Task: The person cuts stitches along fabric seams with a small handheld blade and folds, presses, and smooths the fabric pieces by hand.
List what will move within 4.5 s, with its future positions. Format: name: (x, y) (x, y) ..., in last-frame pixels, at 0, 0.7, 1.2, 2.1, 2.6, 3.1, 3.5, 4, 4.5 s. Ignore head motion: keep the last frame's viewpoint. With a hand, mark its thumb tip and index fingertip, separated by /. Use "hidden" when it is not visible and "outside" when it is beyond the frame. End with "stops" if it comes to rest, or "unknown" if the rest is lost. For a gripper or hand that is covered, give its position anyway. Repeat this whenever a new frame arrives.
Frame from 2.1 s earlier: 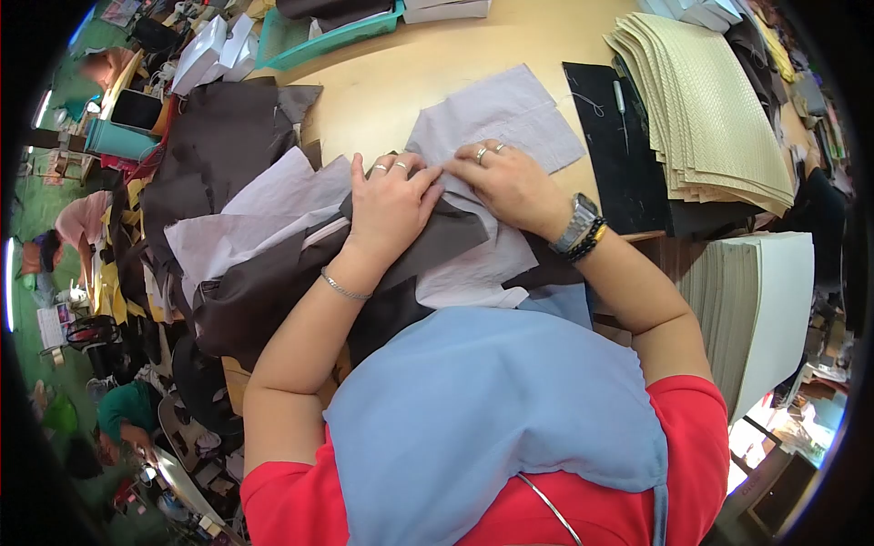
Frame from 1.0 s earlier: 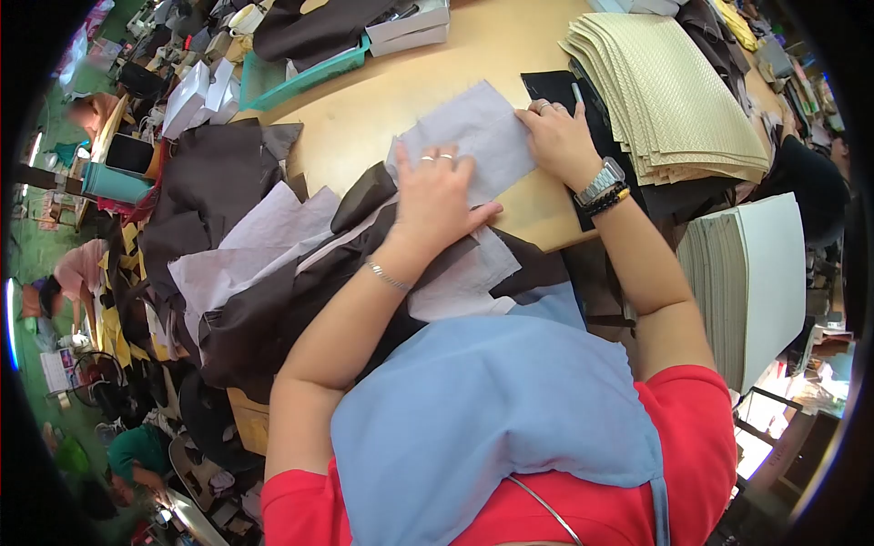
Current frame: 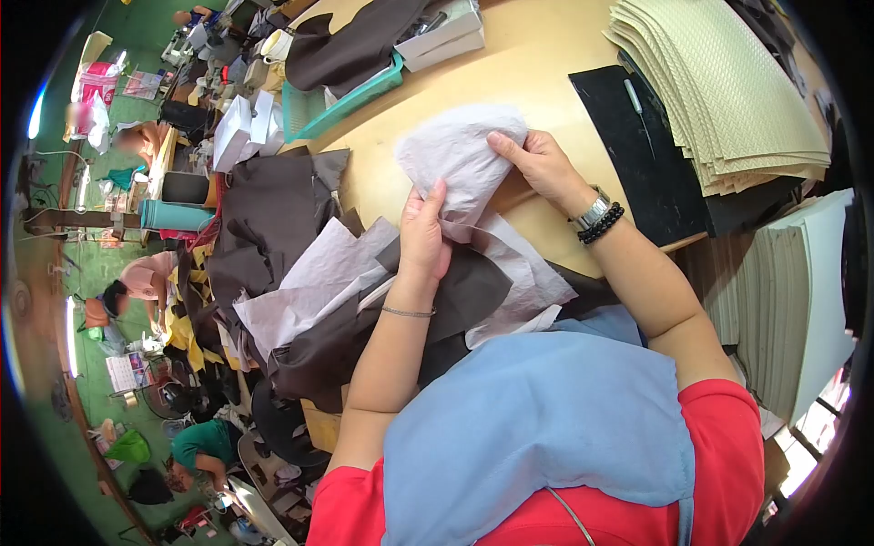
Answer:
dark brown and lilac sewn fabric piece: (444, 280) (356, 263) (316, 204) (313, 238) (388, 199) (825, 178) hidden hidden hidden
left hand: (438, 178)/(442, 160) (126, 133)/(137, 109) unknown
right hand: (489, 137)/(476, 140) (556, 54)/(547, 27) (464, 253)/(520, 146) (552, 151)/(549, 152) (536, 145)/(510, 149) unknown

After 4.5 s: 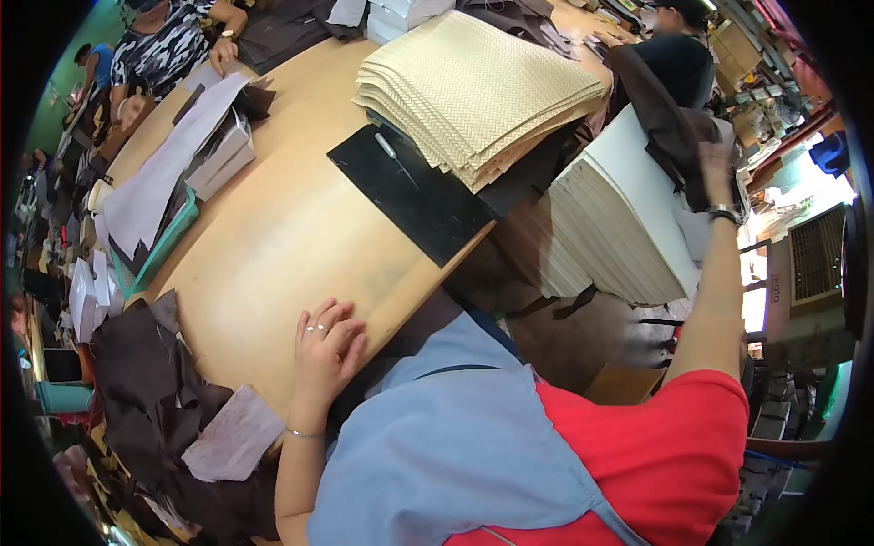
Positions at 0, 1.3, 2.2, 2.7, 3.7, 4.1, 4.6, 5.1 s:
dark brown and lilac sewn fabric piece: (676, 130) (626, 126) stops
dark brown and lilac sewn fabric piece with pocket: (164, 396) (201, 306) (257, 252) (222, 357) (200, 363) (194, 364) (206, 349) (218, 336)
left hand: (360, 337)/(356, 327) (280, 348)/(249, 313) (172, 360)/(164, 356) unknown
right hand: (706, 153)/(714, 150) (268, 252)/(263, 243) (346, 266)/(333, 279) (298, 299)/(290, 286) (259, 278)/(254, 266) (200, 206)/(185, 200) unknown

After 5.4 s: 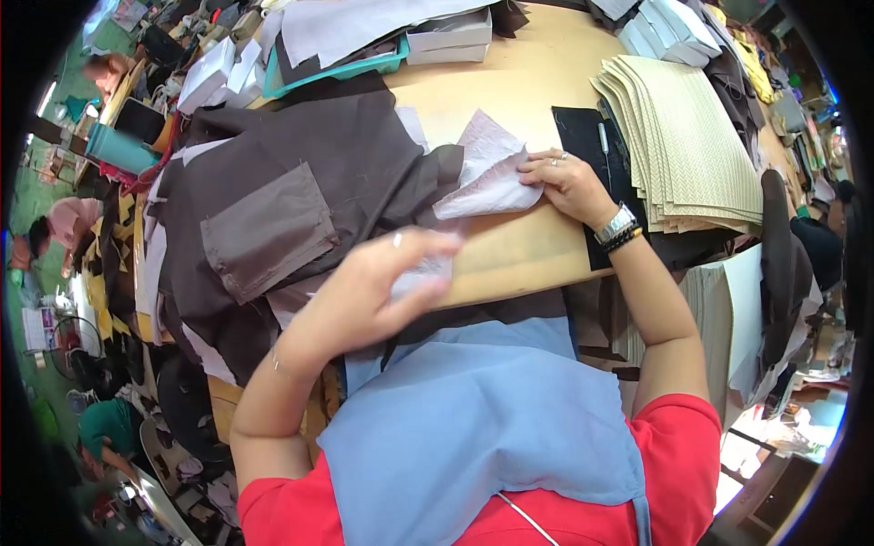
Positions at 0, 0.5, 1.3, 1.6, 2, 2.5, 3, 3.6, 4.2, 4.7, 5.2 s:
dark brown and lilac sewn fabric piece with pocket: (341, 184) (353, 213) (348, 187) (349, 204) (339, 211) (330, 221) (346, 207) (332, 218) stops
small blade with gray-green handle: (604, 143) (604, 143) (604, 143) (604, 143) (604, 143) (604, 143) (604, 143) (601, 129) (542, 178) (581, 161) (503, 195)
left hand: (449, 302)/(452, 244) (370, 171)/(360, 147) (412, 256)/(404, 238) (427, 275)/(421, 251) (404, 199)/(418, 195) (441, 241)/(427, 231) (465, 233)/(442, 157) (466, 239)/(444, 162) (466, 239)/(443, 164) (458, 246)/(443, 172) (452, 253)/(445, 177)
right hand: (541, 181)/(527, 179) (564, 174)/(549, 171) (570, 141)/(555, 132) (556, 183)/(544, 176) (497, 231)/(507, 211) (501, 205)/(518, 185) (564, 169)/(581, 156) (569, 141)/(567, 136) (520, 160)/(525, 160) (566, 141)/(543, 132) (465, 202)/(462, 195)

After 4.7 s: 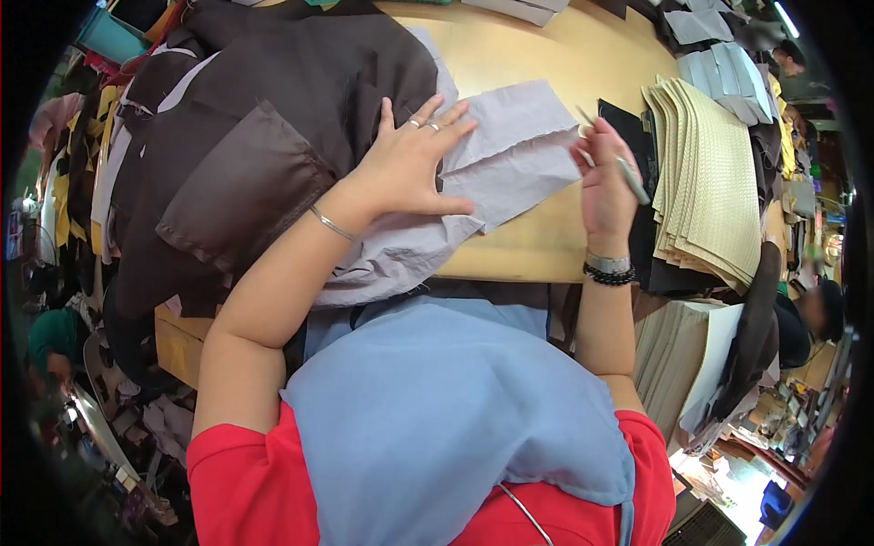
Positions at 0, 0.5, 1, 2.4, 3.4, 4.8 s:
small blade with gray-green handle: (621, 168) (532, 172) (542, 167) (516, 168) (517, 169) (529, 169)
right hand: (618, 143)/(593, 123) (490, 168)/(488, 159) (502, 167)/(504, 161) (498, 172)/(497, 169) (492, 172)/(498, 168) (502, 174)/(506, 165)

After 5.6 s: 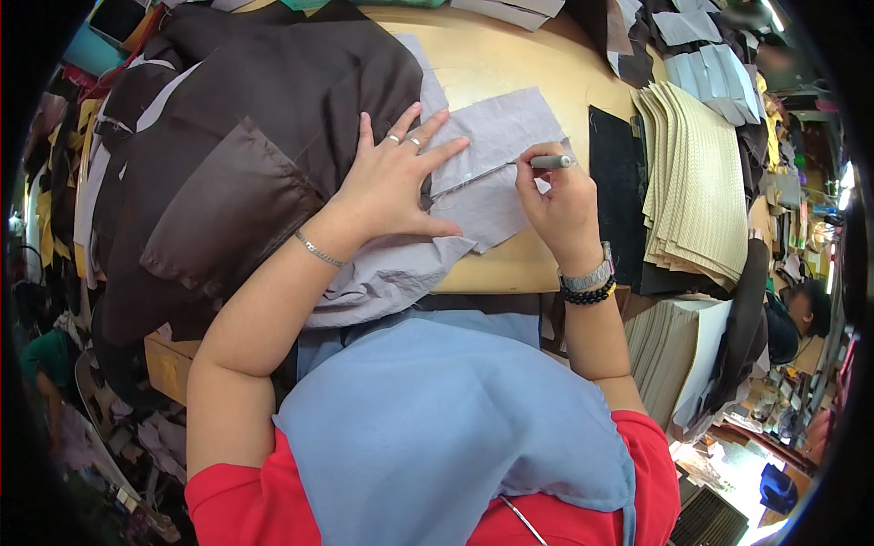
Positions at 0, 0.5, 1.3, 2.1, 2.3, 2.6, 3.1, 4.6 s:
dark brown and lilac sewn fabric piece with pocket: (325, 161) (348, 161) stops
small blade with gray-green handle: (546, 162) (609, 160) (557, 144) (568, 151) (566, 149) (590, 142) (603, 138) (610, 147)
left hand: (448, 233)/(462, 143) (482, 212)/(493, 133) (491, 214)/(498, 134) stops
right hand: (521, 167)/(527, 163) (577, 158)/(583, 150) (543, 156)/(549, 148) (545, 158)/(550, 154) (547, 156)/(553, 151) (571, 147)/(576, 142) (591, 141)/(594, 140) (589, 147)/(595, 144)

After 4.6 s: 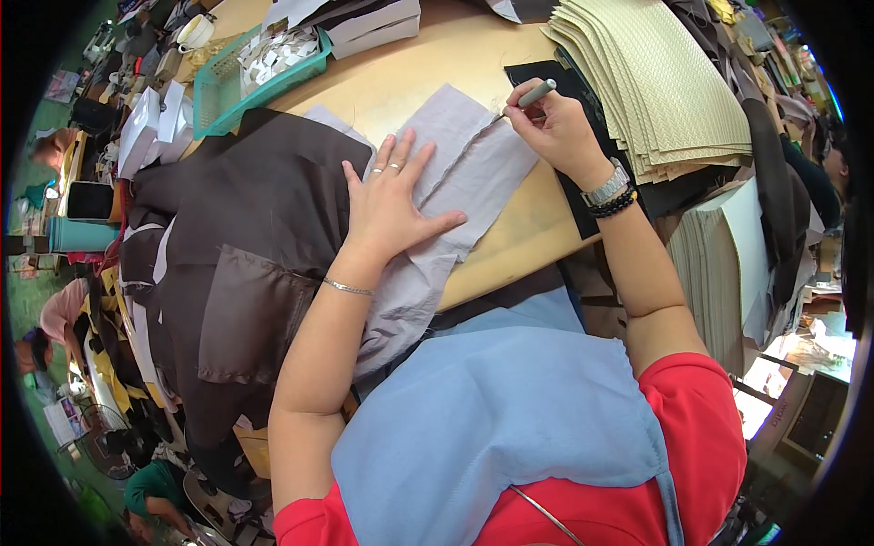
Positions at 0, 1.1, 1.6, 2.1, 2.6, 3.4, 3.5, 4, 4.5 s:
dark brown and lilac sewn fabric piece with pocket: (314, 239) (317, 226) (311, 216) stops
small blade with gray-green handle: (529, 98) (558, 88) stops
right hand: (510, 111)/(514, 105) (499, 139)/(505, 127) (486, 139)/(480, 118) (478, 135)/(476, 125) (479, 136)/(471, 121) (478, 130)/(473, 114) (477, 132)/(472, 116) (481, 127)/(476, 110) (484, 130)/(470, 117)

